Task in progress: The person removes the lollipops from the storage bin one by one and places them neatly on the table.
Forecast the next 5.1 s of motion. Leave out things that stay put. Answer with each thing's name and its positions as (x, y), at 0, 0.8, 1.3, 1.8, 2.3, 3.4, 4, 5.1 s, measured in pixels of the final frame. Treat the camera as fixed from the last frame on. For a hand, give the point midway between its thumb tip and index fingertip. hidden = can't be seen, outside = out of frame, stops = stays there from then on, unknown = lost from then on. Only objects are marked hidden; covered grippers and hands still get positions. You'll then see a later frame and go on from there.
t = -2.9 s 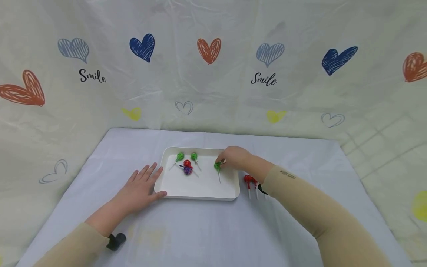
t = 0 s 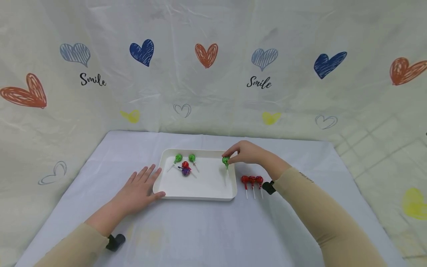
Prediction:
green lollipop: (225, 162) (264, 174) (269, 181) (267, 181) (267, 180) (267, 180) (267, 180) hidden
right hand: (231, 161) (269, 172) (274, 178) (272, 179) (272, 175) (254, 166) (232, 164) (199, 168)

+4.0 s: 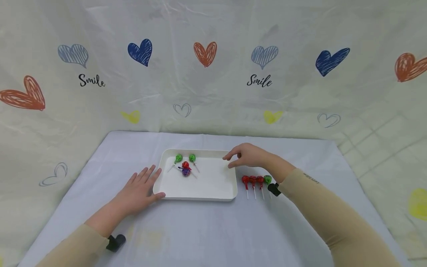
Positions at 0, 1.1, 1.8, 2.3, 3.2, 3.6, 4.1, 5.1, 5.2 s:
purple lollipop: (186, 171) (186, 171) (185, 172) (190, 175) (214, 181) stops
right hand: (232, 164) (199, 168) (188, 175) (194, 178) (218, 179) stops

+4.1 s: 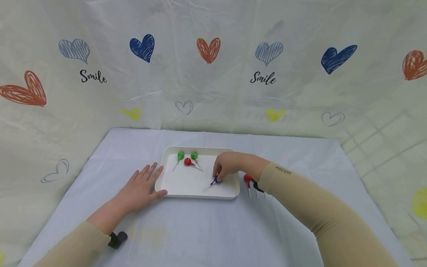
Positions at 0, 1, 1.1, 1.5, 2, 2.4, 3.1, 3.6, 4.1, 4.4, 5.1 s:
purple lollipop: (217, 179) (216, 177) (216, 177) (216, 177) (217, 179) (217, 173) (239, 164) (273, 169) (280, 174) stops
right hand: (221, 181) (220, 177) (220, 178) (220, 179) (220, 180) (221, 174) (244, 165) (277, 169) (284, 175) stops

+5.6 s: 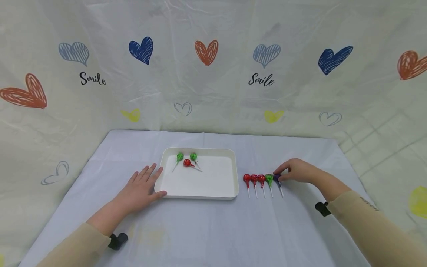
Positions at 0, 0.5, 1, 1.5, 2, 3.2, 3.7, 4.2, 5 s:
red lollipop: (187, 163) (187, 163) (187, 163) (187, 163) (187, 163) (187, 163) (192, 167) (201, 172) (210, 175)
right hand: (282, 178) (281, 176) (278, 170) (260, 165) (231, 161) (193, 163) (197, 168) (206, 173) (214, 177)

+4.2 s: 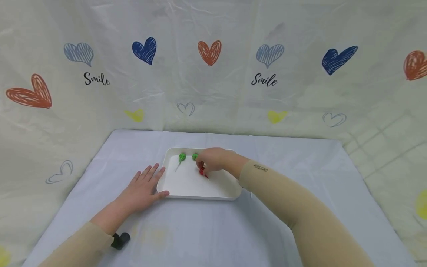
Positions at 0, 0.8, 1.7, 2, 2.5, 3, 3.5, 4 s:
red lollipop: (203, 172) (212, 175) (217, 166) (225, 162) (248, 166) (279, 172) (291, 176) (289, 178)
right hand: (208, 173) (216, 177) (222, 167) (230, 164) (252, 167) (284, 173) (296, 178) (294, 179)

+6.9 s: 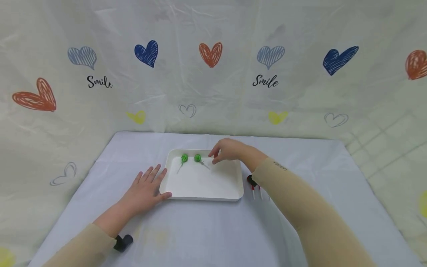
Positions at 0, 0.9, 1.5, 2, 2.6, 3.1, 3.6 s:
green lollipop: (198, 158) (198, 158) (198, 158) (198, 158) (195, 158) (196, 159) (204, 167)
right hand: (217, 161) (212, 165) (209, 164) (208, 164) (207, 165) (210, 164) (220, 171)

